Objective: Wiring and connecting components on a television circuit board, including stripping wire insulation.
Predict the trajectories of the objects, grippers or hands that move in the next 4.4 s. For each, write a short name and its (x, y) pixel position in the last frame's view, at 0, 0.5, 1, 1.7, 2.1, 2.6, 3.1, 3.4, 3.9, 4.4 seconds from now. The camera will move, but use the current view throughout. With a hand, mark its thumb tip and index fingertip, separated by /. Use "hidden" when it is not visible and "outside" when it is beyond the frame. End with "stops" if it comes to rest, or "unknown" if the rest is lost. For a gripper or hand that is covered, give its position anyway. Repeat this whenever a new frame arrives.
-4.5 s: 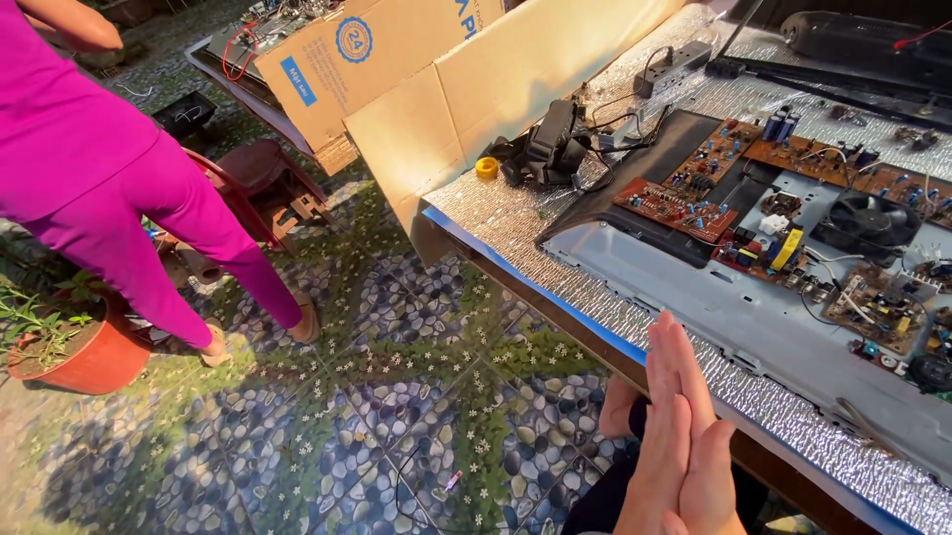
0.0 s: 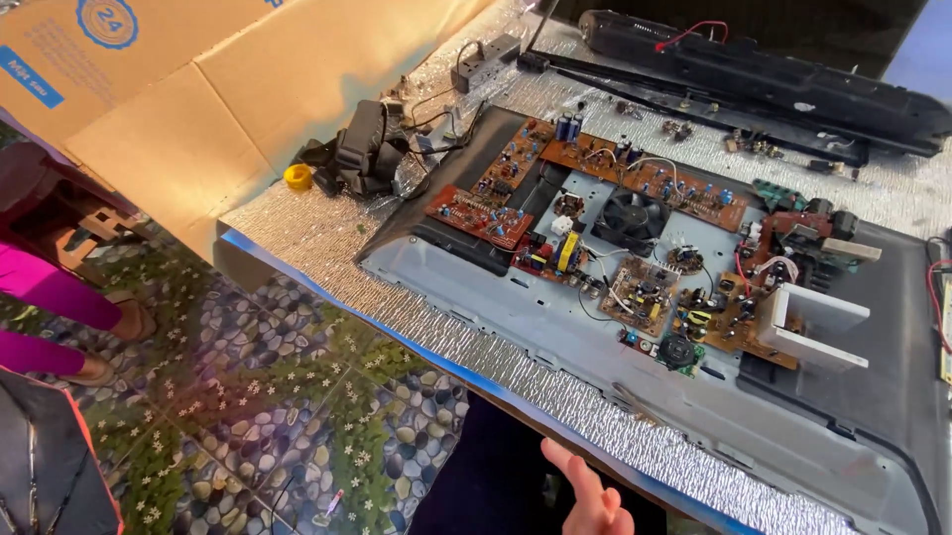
metal tweezers: (643, 404) (643, 404) (629, 390) (532, 430) (526, 431) (519, 429) (521, 420) (519, 422) stops
right hand: (591, 482)/(584, 450) (696, 458)/(695, 440) (644, 405)/(648, 399) (546, 439)/(543, 421) (546, 443)/(542, 425) (542, 440)/(542, 422) (546, 432)/(546, 416) (544, 437)/(543, 419) stops

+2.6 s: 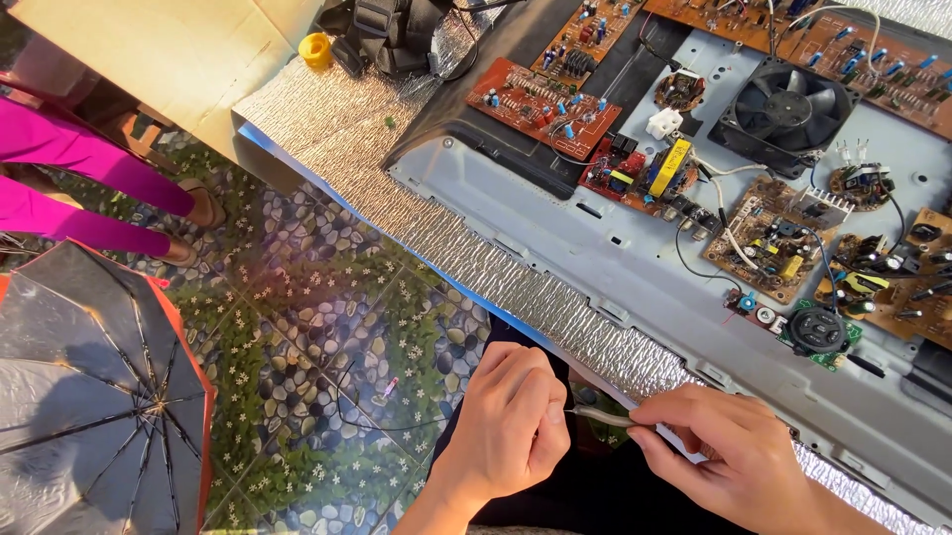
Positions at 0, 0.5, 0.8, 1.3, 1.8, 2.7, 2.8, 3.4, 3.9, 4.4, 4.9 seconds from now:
metal tweezers: (610, 419) (615, 405) (612, 407) (607, 407) (604, 402) (627, 399) (636, 396) (649, 390) (630, 393) (627, 377) (642, 366)
left hand: (556, 402)/(552, 414) (558, 407)/(558, 369) (569, 400)/(565, 397) (531, 372)/(527, 373) (500, 365)/(510, 376) (622, 438)/(585, 347) (614, 418)/(602, 383) (657, 399)/(644, 383) (635, 380)/(666, 376) (626, 413)/(649, 322) (366, 145)/(370, 106)
right hand: (640, 442)/(645, 423) (647, 431)/(651, 414) (644, 435)/(646, 416) (638, 436)/(640, 417) (641, 434)/(638, 414) (660, 418)/(667, 402) (670, 416)/(673, 395) (646, 436)/(645, 417) (652, 419)/(650, 405) (662, 395)/(652, 380) (646, 390)/(630, 384)

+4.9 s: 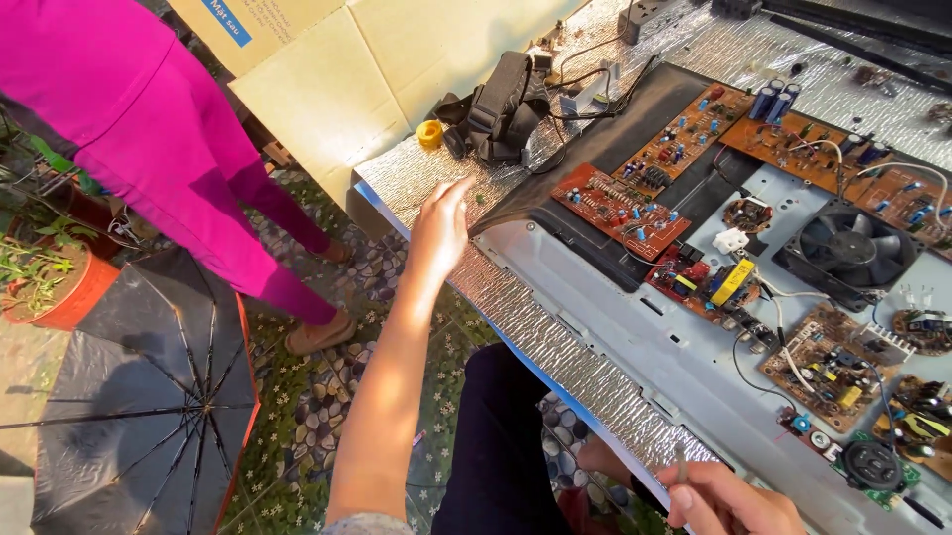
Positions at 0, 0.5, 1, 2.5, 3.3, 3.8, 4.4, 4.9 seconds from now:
metal tweezers: (681, 464) (704, 457) hidden (707, 459) stops
small green capacitor: (479, 198) (548, 290) (661, 443) (700, 517) outside outside (680, 434) (680, 434)
left hand: (459, 206)/(470, 176) (482, 192)/(486, 189) (662, 458)/(653, 439) (682, 527)/(695, 462) outside/(699, 483) outside/(694, 472) (680, 534)/(682, 470) (551, 427)/(550, 395)
right hand: (683, 490)/(666, 480) (704, 492)/(743, 512) (695, 515)/(710, 475) outside/(702, 514) outside outside outside outside

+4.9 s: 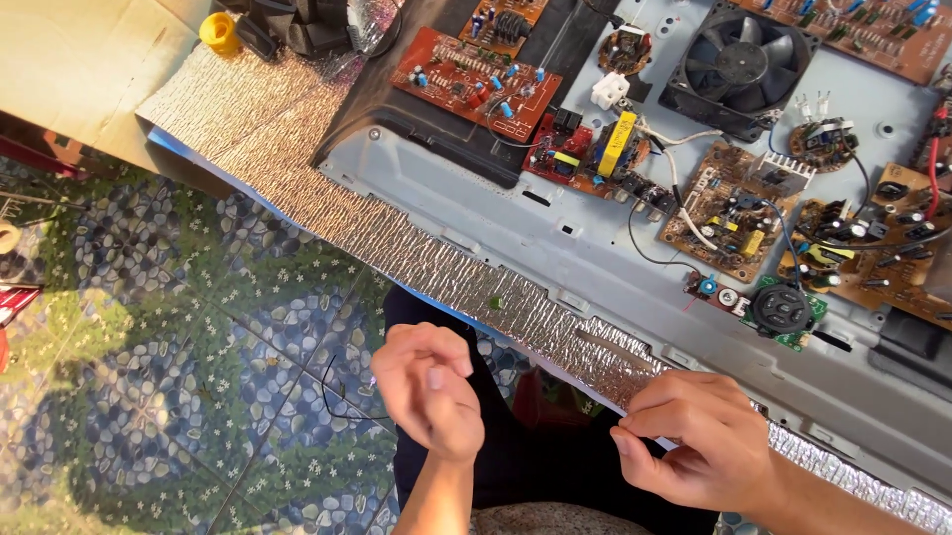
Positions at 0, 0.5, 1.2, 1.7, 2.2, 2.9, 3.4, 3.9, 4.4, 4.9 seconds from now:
metal tweezers: (607, 343) (607, 343) (607, 343) (607, 343) (607, 343) (606, 323) (607, 347) (608, 375) (608, 359) (620, 353)
small green capacitor: (494, 302) (556, 322) (654, 355) (652, 342) hidden hidden hidden hidden hidden hidden
left hand: (440, 370)/(428, 336) (499, 313)/(483, 269) (668, 373)/(638, 351) (643, 355)/(641, 335) (615, 333)/(609, 322) (579, 302)/(591, 297) (593, 369)/(610, 342) (587, 351)/(577, 370) (602, 370)/(579, 357) (577, 358)/(589, 351)
right hand: (613, 429)/(636, 434) (612, 429)/(631, 431) (658, 367)/(655, 353) (665, 360)/(662, 342) (663, 353)/(653, 331) (618, 364)/(607, 334) (627, 376)/(616, 344) (640, 405)/(642, 394) (656, 380)/(649, 372) (666, 373)/(662, 355)

